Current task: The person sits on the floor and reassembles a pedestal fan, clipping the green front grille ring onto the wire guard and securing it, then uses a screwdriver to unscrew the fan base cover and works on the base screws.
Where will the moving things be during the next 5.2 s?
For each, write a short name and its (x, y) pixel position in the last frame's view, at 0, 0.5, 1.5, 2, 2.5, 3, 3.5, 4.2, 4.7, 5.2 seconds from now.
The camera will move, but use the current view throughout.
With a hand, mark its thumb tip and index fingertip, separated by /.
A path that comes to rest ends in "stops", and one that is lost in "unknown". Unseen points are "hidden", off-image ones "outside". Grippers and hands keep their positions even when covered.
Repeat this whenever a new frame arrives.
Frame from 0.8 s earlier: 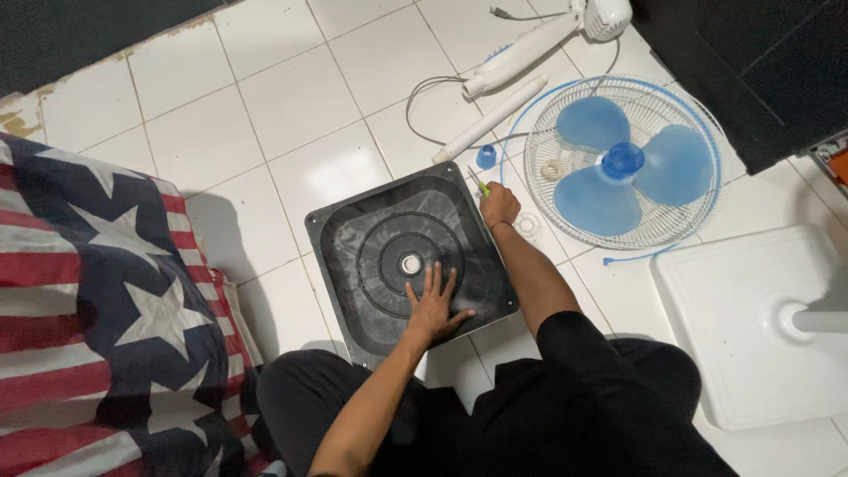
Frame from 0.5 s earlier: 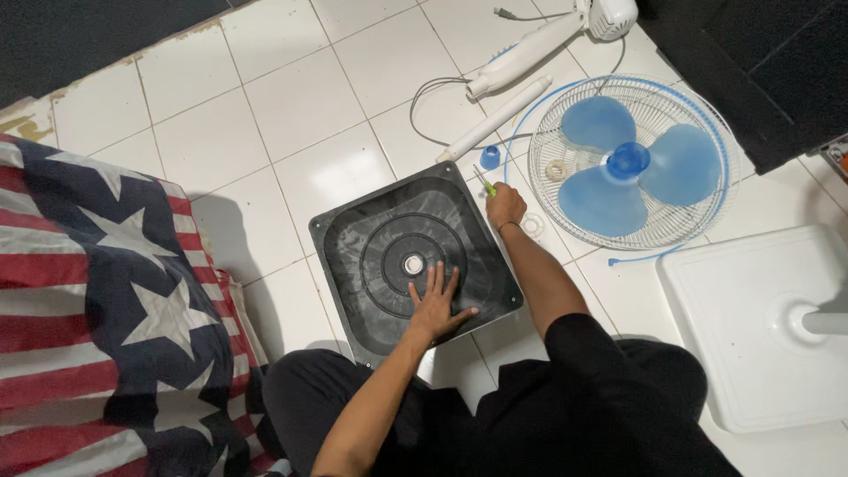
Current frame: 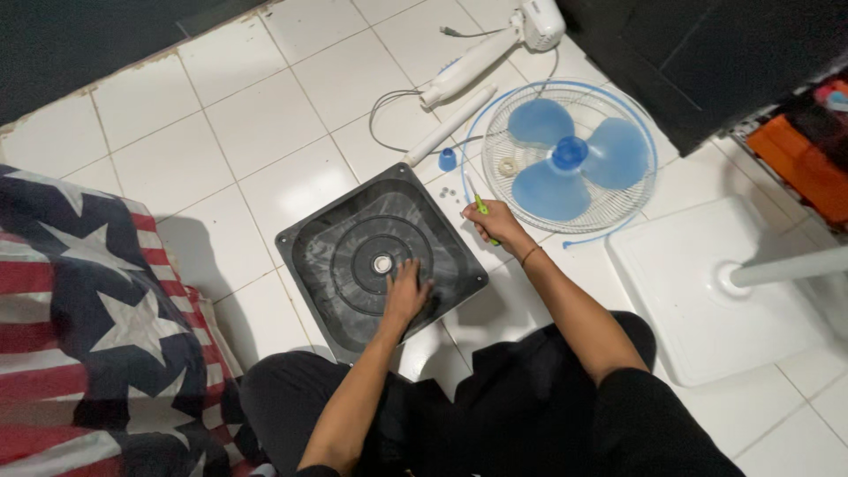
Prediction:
green-handled screwdriver: (482, 209) (497, 276) (509, 298) (525, 282) (500, 266) (497, 265) (502, 263) (507, 299) (518, 317) (516, 319)
small metal washer: hidden (480, 280) (489, 310) (499, 300) (488, 281) (486, 281) (485, 280) (494, 298) stops
left hand: (434, 280)/(415, 255) (468, 275)/(469, 264) (471, 298)/(471, 290) (443, 294)/(444, 290) (439, 301)/(437, 299) (436, 301)/(434, 298) (434, 301)/(434, 298) (458, 291)/(459, 275) (467, 287)/(467, 277) (462, 290)/(466, 278)
right hand: (465, 212)/(467, 216) (481, 265)/(484, 283) (488, 291)/(480, 295) (503, 278)/(500, 282) (483, 275)/(485, 279) (481, 273)/(485, 277) (481, 273)/(493, 276) (509, 317)/(518, 286) (519, 329)/(518, 302) (518, 331)/(512, 305)

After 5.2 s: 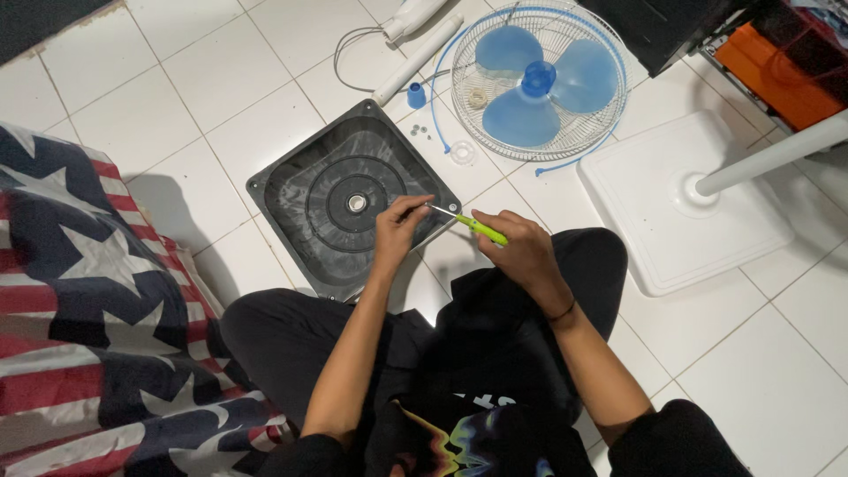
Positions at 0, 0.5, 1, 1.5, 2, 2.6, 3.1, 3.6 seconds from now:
green-handled screwdriver: (476, 225) (477, 223) (477, 222) (480, 217) (496, 209) (493, 217) (483, 220) (481, 220)
small screw: (428, 204) (431, 210) (433, 215) (429, 201) (460, 199) (463, 208) (459, 212) (459, 214)
left hand: (428, 209)/(431, 198) (428, 216)/(436, 206) (434, 218)/(442, 211) (420, 205)/(412, 177) (440, 224)/(431, 206) (446, 232)/(436, 211) stops
right hand: (478, 236)/(471, 213) (483, 236)/(476, 211) (485, 234)/(476, 212) (484, 228)/(486, 204) (498, 215)/(500, 206) (493, 223)/(497, 215) (484, 225)/(489, 219) (480, 225)/(485, 218)

